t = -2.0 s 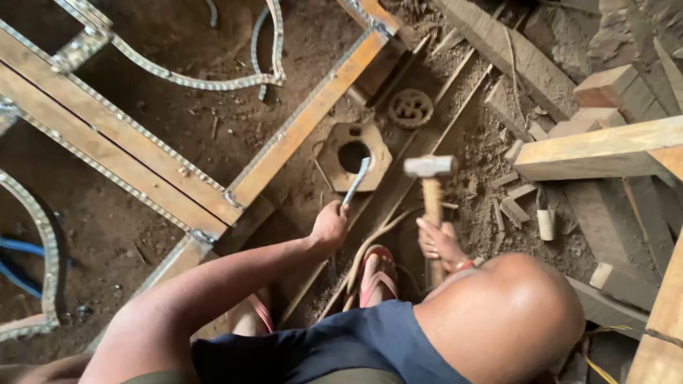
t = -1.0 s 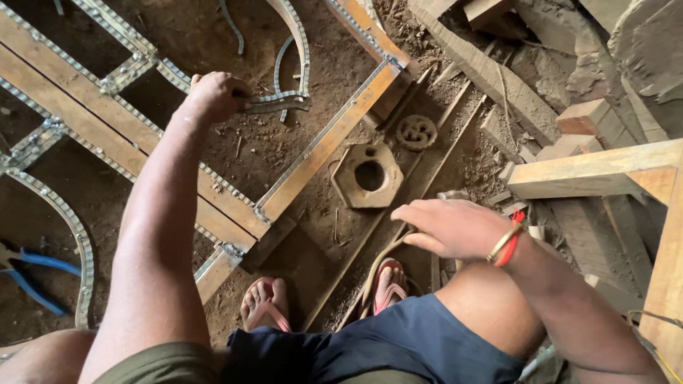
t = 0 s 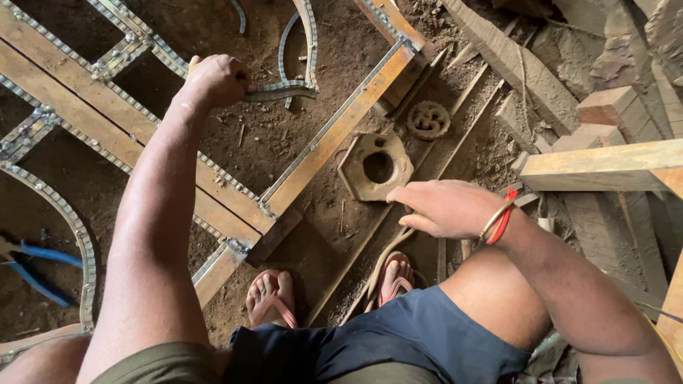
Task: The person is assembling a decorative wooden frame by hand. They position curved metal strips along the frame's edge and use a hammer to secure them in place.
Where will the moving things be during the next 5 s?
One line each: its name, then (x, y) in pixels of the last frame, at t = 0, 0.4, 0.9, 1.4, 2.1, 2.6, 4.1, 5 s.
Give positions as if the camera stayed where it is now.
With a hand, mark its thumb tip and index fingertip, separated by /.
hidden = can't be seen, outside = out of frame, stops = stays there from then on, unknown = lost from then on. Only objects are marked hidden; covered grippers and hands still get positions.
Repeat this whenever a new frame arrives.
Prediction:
short curved notched metal strip: (248, 96) (248, 94) (247, 94) (249, 91) (250, 92) (248, 86) (249, 88) (376, 130)
wooden-handled hammer: (466, 243) (466, 243) (466, 243) (466, 243) (466, 243) (466, 243) (466, 243) (474, 218)
left hand: (254, 89)/(246, 87) (254, 85)/(244, 87) (253, 86)/(247, 86) (253, 87)/(246, 86) (255, 88)/(246, 89) (251, 83)/(246, 83) (253, 104)/(247, 82) (365, 133)/(357, 136)
right hand: (404, 222)/(394, 200) (403, 221)/(394, 199) (403, 222)/(394, 199) (405, 223)/(395, 200) (404, 221)/(391, 196) (407, 220)/(394, 196) (426, 219)/(409, 194) (446, 244)/(458, 228)

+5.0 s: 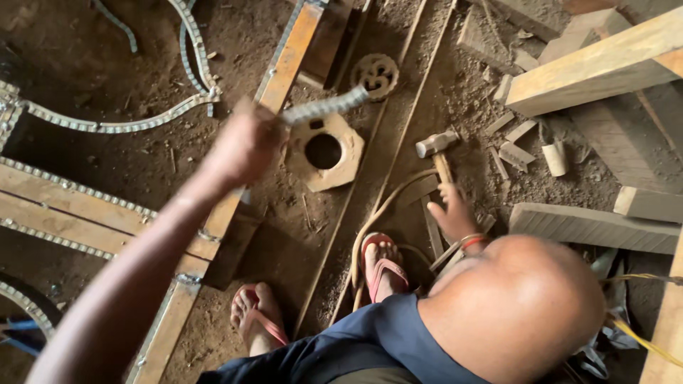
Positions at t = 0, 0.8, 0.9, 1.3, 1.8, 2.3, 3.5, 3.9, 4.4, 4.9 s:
short curved notched metal strip: (290, 115) (318, 165) (318, 166) (314, 168) (314, 167) (315, 165) (236, 17) (72, 1) (106, 103) (79, 98)
wooden-handled hammer: (444, 174) (435, 176) (435, 178) (410, 116) (484, 81) (379, 140) (313, 235) stops
left hand: (277, 125)/(272, 131) (317, 178)/(326, 196) (317, 178)/(325, 195) (314, 179)/(312, 197) (315, 177)/(310, 194) (314, 173)/(313, 190) (230, 54)/(243, 63) (63, 22)/(100, 25) (101, 112)/(108, 97) (77, 101)/(94, 94)
right hand: (431, 204)/(440, 183) (432, 195)/(436, 198) (431, 196)/(437, 198) (405, 152)/(405, 152) (450, 127)/(443, 125) (387, 175)/(396, 178) (445, 108)/(436, 80) (300, 278)/(267, 233) (293, 233)/(277, 207) (288, 234)/(272, 208)

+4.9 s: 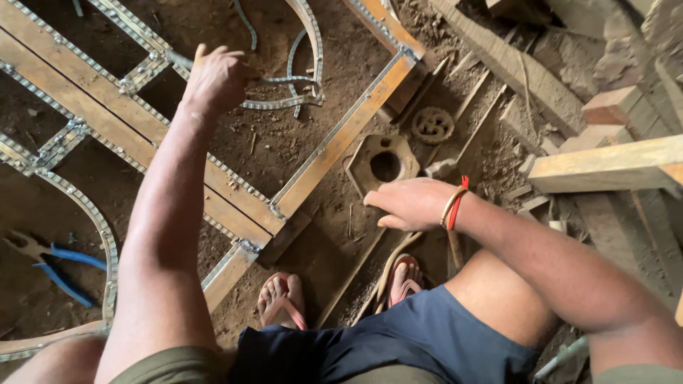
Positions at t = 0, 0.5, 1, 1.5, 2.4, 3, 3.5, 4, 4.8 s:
short curved notched metal strip: (248, 80) (253, 96) (254, 98) (258, 98) (259, 100) (262, 101) (258, 105) (258, 104) (252, 104)
left hand: (245, 81)/(259, 81) (248, 96)/(257, 90) (255, 98)/(255, 96) (254, 94)/(260, 96) (260, 97)/(260, 94) (262, 100)/(260, 97) (261, 103)/(258, 100) (260, 101)/(259, 99) (244, 121)/(252, 96)
right hand: (382, 226)/(371, 204) (381, 224)/(371, 203) (380, 225)/(371, 204) (380, 222)/(371, 203) (380, 224)/(371, 203) (380, 223)/(371, 204) (398, 215)/(391, 192) (479, 180)/(477, 151) (320, 94)/(312, 88)

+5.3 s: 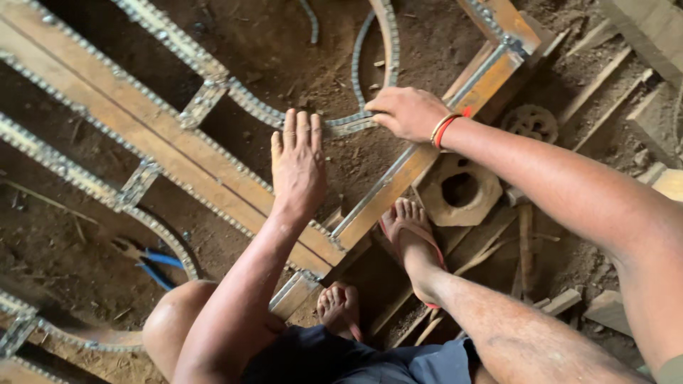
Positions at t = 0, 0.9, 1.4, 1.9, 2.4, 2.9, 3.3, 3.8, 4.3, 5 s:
short curved notched metal strip: (314, 123) (318, 129) (322, 130) (325, 134) (333, 133) (328, 130) (330, 131) (329, 130) (329, 130) (322, 125)
left hand: (311, 159)/(312, 114) (305, 135)/(315, 119) (318, 130)/(322, 123) (323, 129)/(327, 124) (322, 129)/(327, 123) (320, 125)/(327, 122) (322, 125)/(326, 122) (322, 125)/(325, 122) (319, 124)/(324, 122) (312, 126)/(323, 121)
right hand: (375, 119)/(370, 110) (383, 120)/(374, 114) (385, 122)/(377, 116) (387, 123)/(377, 118) (412, 103)/(394, 95) (388, 122)/(378, 117) (404, 112)/(383, 106) (445, 114)/(439, 112) (442, 134)/(438, 125) (380, 122)/(374, 118)

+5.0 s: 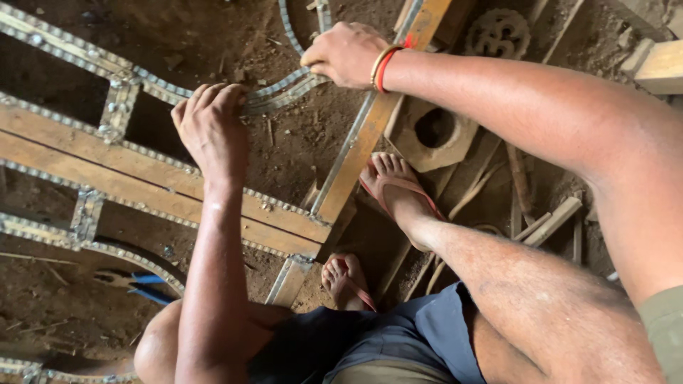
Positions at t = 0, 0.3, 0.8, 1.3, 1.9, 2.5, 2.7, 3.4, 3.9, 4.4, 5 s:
short curved notched metal strip: (248, 95) (244, 106) (237, 112) (234, 109) (271, 94) (420, 154) (419, 151) (424, 143) (424, 145) (430, 136) (413, 149)
wooden-handled hammer: (515, 162) (515, 162) (515, 162) (515, 162) (515, 162) (515, 162) (521, 139) (611, 126) (492, 130) (482, 137) (514, 142)
left hand: (232, 99)/(242, 89) (235, 107)/(240, 99) (218, 111)/(235, 102) (203, 93)/(209, 90) (262, 100)/(253, 100) (402, 184)/(397, 176) (409, 171)/(407, 173) (415, 161)/(412, 158) (420, 159)/(418, 167) (423, 147)/(417, 165) (407, 171)/(403, 168)
right hand: (313, 71)/(307, 69) (315, 72)/(306, 73) (313, 75)/(304, 75) (315, 73)/(306, 77) (345, 65)/(339, 60) (498, 112)/(510, 93) (508, 153)/(535, 132) (594, 154)/(612, 148) (498, 156)/(504, 158) (484, 161)/(489, 160) (500, 160)/(498, 166)

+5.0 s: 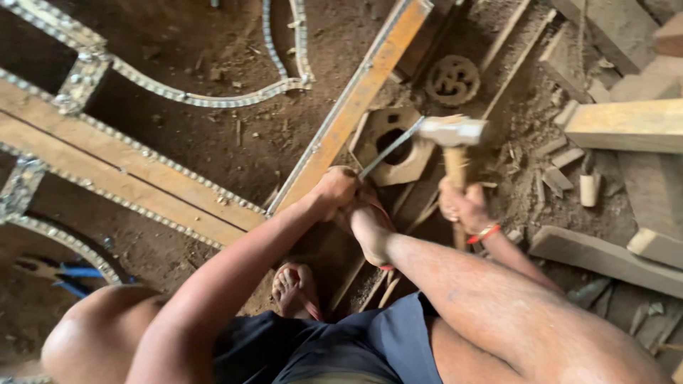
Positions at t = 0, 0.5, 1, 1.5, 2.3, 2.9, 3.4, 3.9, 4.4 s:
short curved notched metal strip: (368, 169) (311, 173) (224, 92) (198, 95) (216, 103) stops
left hand: (361, 188)/(358, 186) (298, 184)/(292, 197) (219, 90)/(222, 90) (187, 94)/(196, 89) (213, 101)/(212, 98) (217, 91)/(213, 97) stops
right hand: (443, 185)/(442, 192) (380, 135)/(372, 107) (295, 69)/(301, 73) (272, 86)/(265, 78) (278, 82)/(267, 80) (285, 77)/(268, 77) (279, 79)/(263, 78) (280, 79)/(264, 79) (280, 85)/(268, 79)

